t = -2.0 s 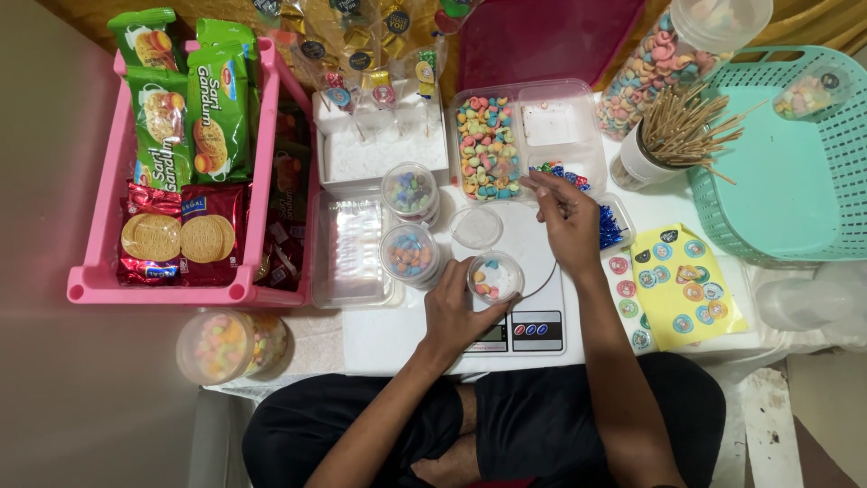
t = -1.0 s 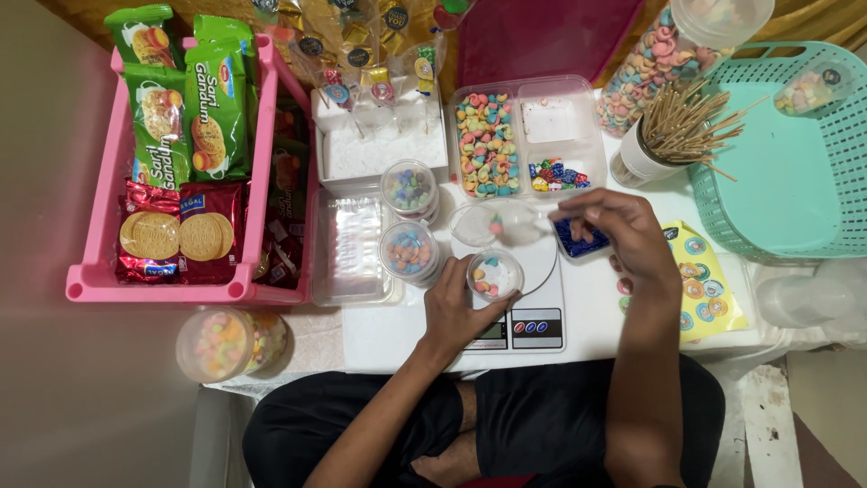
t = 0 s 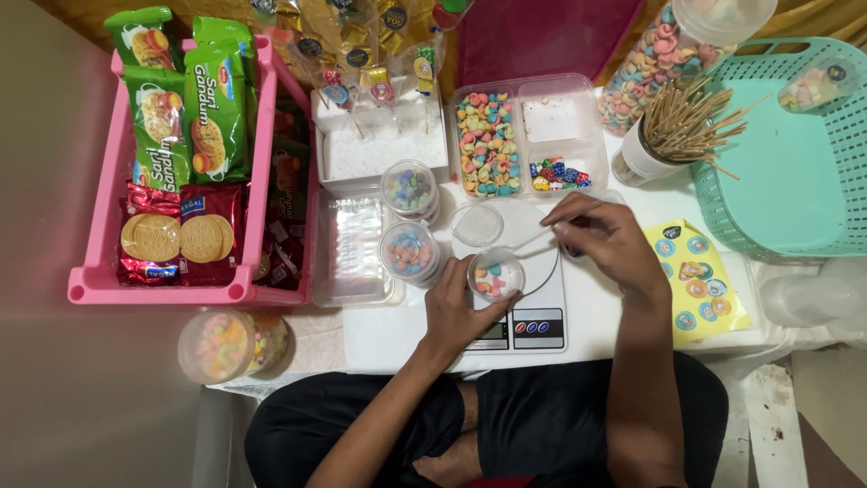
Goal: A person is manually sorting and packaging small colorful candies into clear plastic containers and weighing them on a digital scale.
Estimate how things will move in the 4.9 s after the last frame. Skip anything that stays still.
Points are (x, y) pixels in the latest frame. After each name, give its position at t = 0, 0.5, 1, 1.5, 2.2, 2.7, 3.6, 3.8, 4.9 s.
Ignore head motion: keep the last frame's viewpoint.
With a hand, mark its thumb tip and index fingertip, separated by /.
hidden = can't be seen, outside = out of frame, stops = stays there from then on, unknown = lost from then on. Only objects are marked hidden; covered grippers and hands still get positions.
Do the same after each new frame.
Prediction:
clear plastic spoon: (526, 247) (525, 164) (518, 173) (523, 163) (529, 167) (529, 168) (529, 163) (533, 159) (539, 255)
right hand: (559, 227)/(551, 220) (556, 182)/(550, 176) (540, 187)/(530, 175) (547, 185)/(534, 172) (553, 182)/(542, 173) (548, 185)/(539, 173) (555, 182)/(547, 166) (561, 182)/(555, 165) (577, 255)/(557, 247)

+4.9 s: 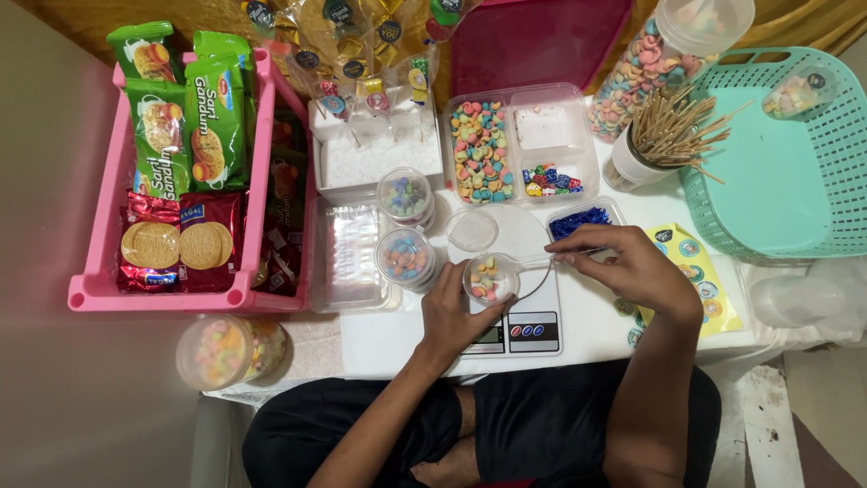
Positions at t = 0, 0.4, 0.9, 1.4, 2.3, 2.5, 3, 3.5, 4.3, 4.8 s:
clear plastic spoon: (534, 259) (533, 258) (530, 274) (523, 261) (526, 180) (511, 186) (514, 187) (512, 187) (516, 171) (530, 229)
right hand: (571, 259)/(551, 251) (572, 262)/(554, 251) (556, 279)/(544, 265) (554, 249)/(538, 248) (553, 191)/(539, 184) (533, 192)/(520, 184) (539, 189)/(523, 183) (527, 196)/(516, 183) (542, 185)/(529, 172) (575, 220)/(557, 216)

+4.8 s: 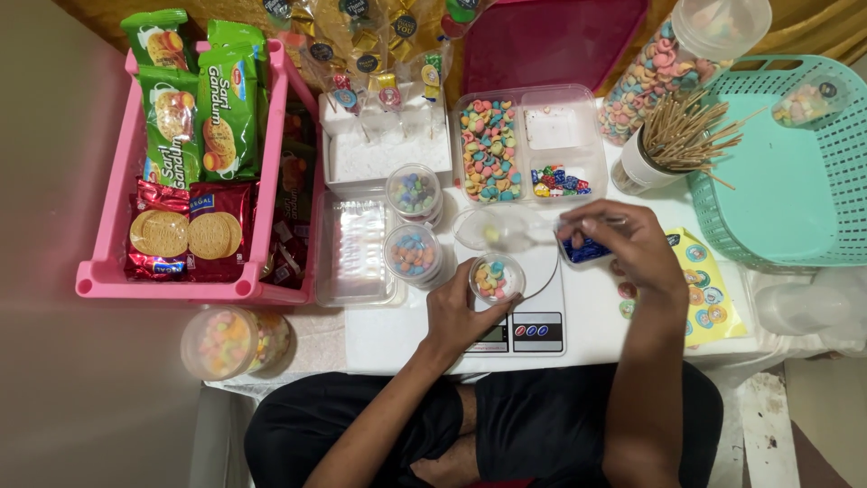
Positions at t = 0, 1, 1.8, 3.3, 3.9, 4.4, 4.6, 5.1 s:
clear plastic spoon: (536, 229) (531, 186) (543, 182) (523, 174) (542, 175) (539, 229) (537, 255) (538, 262)
right hand: (582, 222)/(564, 217) (563, 193)/(546, 191) (576, 186)/(557, 187) (537, 193)/(532, 179) (565, 188)/(556, 172) (577, 227)/(564, 216) (573, 258)/(557, 247) (576, 262)/(562, 253)

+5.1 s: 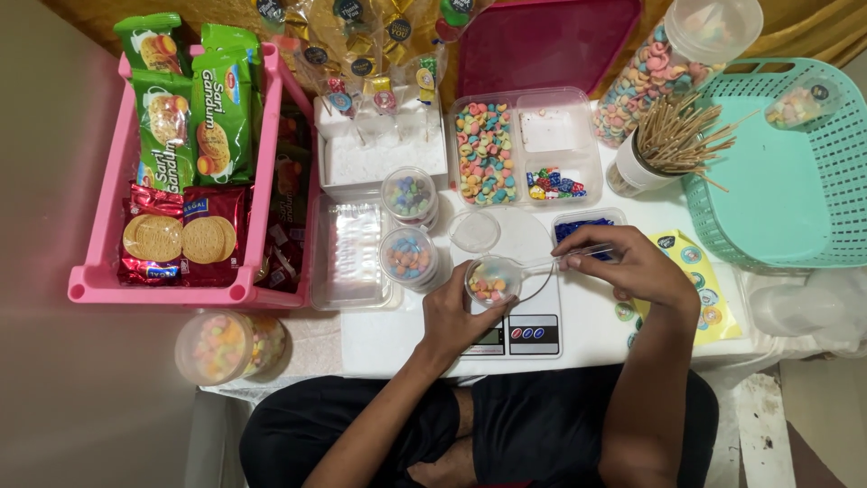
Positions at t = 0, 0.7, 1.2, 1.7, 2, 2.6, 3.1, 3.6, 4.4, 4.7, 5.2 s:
clear plastic spoon: (534, 266) (529, 246) (525, 176) (519, 179) (524, 171) (519, 176) (519, 183) (532, 172) (541, 183) (545, 247) (538, 274)
right hand: (572, 265)/(558, 257) (568, 223)/(557, 221) (547, 194)/(536, 184) (542, 192)/(529, 183) (544, 192)/(528, 182) (529, 191)/(517, 188) (540, 187)/(530, 187) (574, 180)/(557, 174) (613, 186)/(595, 181) (605, 226)/(585, 228) (589, 257)/(574, 259)

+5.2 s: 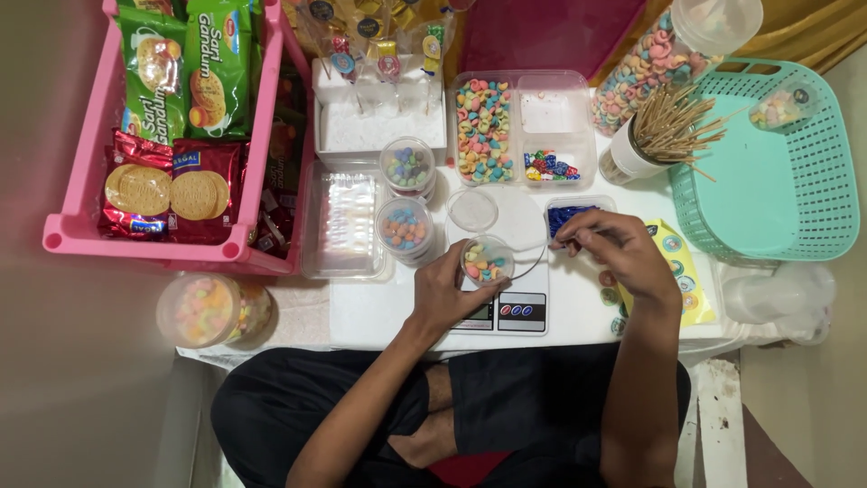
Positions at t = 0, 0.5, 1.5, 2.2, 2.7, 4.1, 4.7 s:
clear plastic spoon: (528, 249) (526, 168) (514, 173) (511, 160) (522, 155) (531, 231) (538, 154)
right hand: (579, 235)/(564, 236) (569, 180)/(553, 174) (550, 181)/(529, 177) (530, 176)/(522, 166) (551, 165)/(539, 157) (589, 218)/(571, 218) (584, 164)/(569, 160)

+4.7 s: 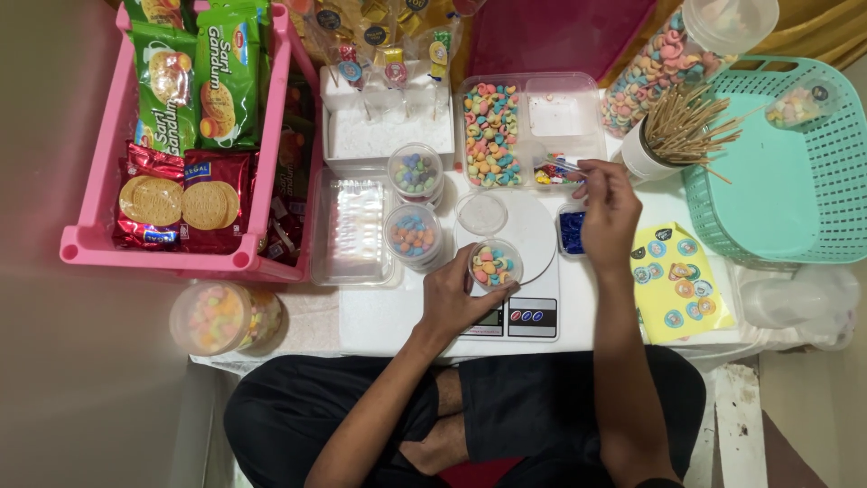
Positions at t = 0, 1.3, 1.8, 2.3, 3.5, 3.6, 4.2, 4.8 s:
clear plastic spoon: (546, 160) (528, 165) (532, 152) (535, 154) (540, 247) (541, 248) (539, 240) (541, 222)
right hand: (594, 171)/(578, 166) (540, 175)/(535, 162) (559, 175)/(551, 160) (570, 178)/(560, 161) (587, 251)/(566, 237) (587, 253)/(568, 236) (595, 247)/(591, 231) (576, 217)/(580, 205)

